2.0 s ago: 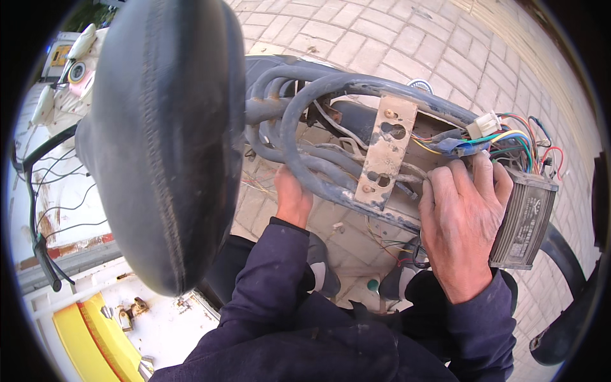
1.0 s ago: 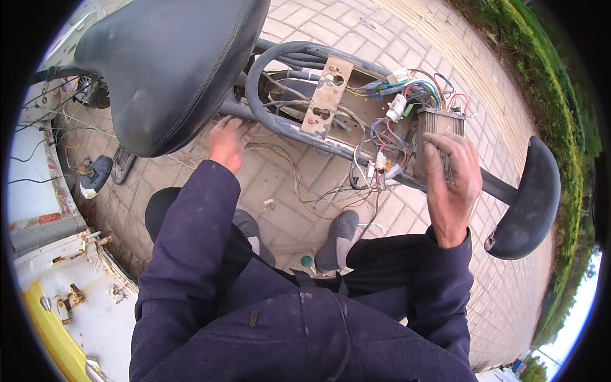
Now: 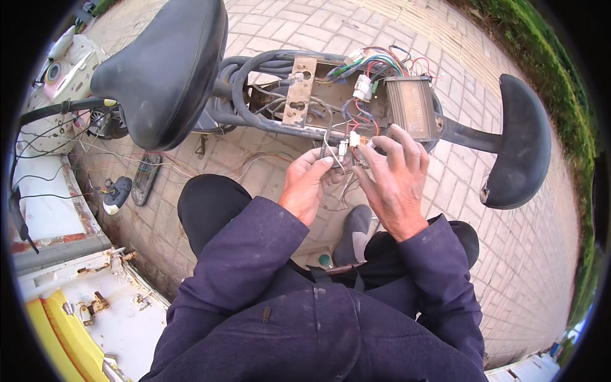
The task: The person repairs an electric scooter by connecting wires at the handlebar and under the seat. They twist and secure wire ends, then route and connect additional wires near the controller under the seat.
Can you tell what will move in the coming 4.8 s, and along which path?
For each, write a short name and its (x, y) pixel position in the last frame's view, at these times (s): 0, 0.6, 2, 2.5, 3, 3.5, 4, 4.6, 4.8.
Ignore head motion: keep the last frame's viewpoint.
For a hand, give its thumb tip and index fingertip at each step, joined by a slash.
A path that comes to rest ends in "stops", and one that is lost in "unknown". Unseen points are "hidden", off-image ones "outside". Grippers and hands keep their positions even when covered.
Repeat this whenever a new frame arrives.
left hand: (330, 156)/(337, 150) (319, 148)/(329, 145) (319, 144)/(328, 145) (315, 145)/(323, 146) (322, 153)/(329, 152) (321, 149)/(328, 149) (314, 142)/(327, 147) (332, 164)/(327, 150) (330, 167)/(323, 135)
right hand: (364, 167)/(363, 148) (362, 162)/(359, 141) (373, 146)/(366, 130) (369, 145)/(365, 136) (364, 147)/(357, 131) (362, 146)/(360, 138) (362, 146)/(361, 138) (362, 142)/(362, 133) (360, 143)/(359, 132)

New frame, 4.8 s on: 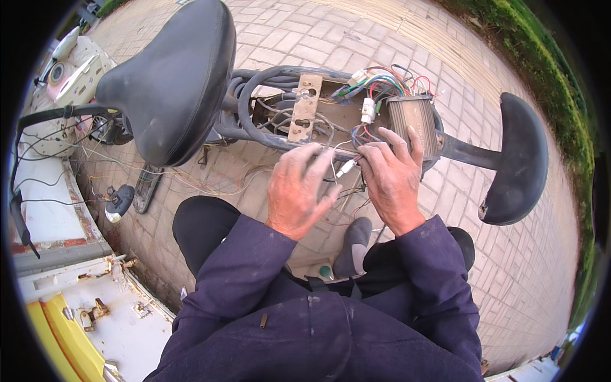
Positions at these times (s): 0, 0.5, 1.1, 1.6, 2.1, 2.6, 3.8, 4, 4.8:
grey cable with small white connector: (347, 167) (347, 169) (331, 168) (344, 164) (350, 166) (362, 167) (364, 175) (363, 170) (363, 175)
cable with beige connector and coloured wires: (359, 76) (359, 76) (359, 76) (359, 76) (359, 76) hidden hidden (356, 88) (378, 74)
left hand: (334, 184)/(327, 153) (345, 175)/(347, 160) (335, 175)/(337, 161) (338, 184)/(345, 171) (349, 182)/(353, 167) (355, 183)/(355, 177) (351, 185)/(356, 170) stops
right hand: (363, 161)/(362, 150) (366, 161)/(364, 144) (369, 166)/(363, 147) (368, 165)/(363, 147) (367, 166)/(364, 150) (346, 101)/(340, 92) (366, 91)/(364, 82) (363, 94)/(365, 83) (386, 82)/(379, 67)

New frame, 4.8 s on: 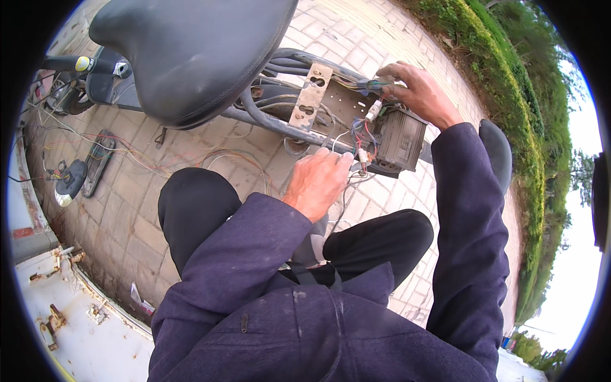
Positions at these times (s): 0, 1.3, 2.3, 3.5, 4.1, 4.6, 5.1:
left hand: (341, 176)/(347, 160) (351, 73)/(346, 68) (343, 67)/(338, 71) (333, 61)/(326, 59) (342, 85)/(336, 77) (327, 108)/(315, 80) (346, 135)/(317, 15)
right hand: (387, 88)/(381, 73) (395, 69)/(396, 61) (382, 103)/(386, 94) (326, 194)/(315, 168) (388, 124)/(394, 99) (365, 140)/(372, 102) (542, 195)/(555, 170)

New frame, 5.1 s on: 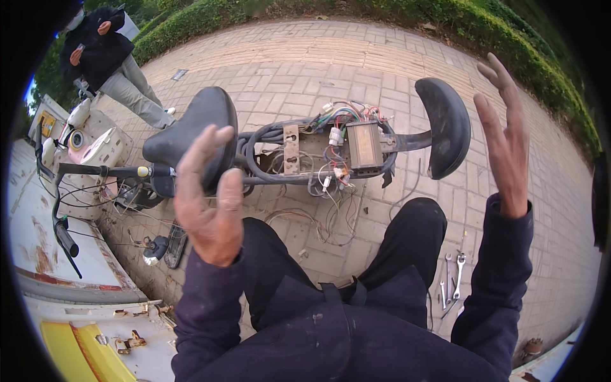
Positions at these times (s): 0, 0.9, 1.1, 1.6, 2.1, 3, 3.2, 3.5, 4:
left hand: (228, 172)/(207, 139) (186, 129)/(177, 122) (195, 130)/(180, 115) (432, 135)/(410, 115) (405, 144)/(382, 123) (475, 101)/(461, 103) (495, 99)/(482, 101) (508, 102)/(499, 103) (525, 114)/(521, 115)
right hand: (477, 95)/(491, 57) (435, 107)/(428, 90) (421, 112)/(427, 96) (495, 207)/(506, 183) outside (521, 316)/(514, 320) (537, 301)/(530, 305) (514, 319)/(507, 322) (504, 265)/(495, 275)

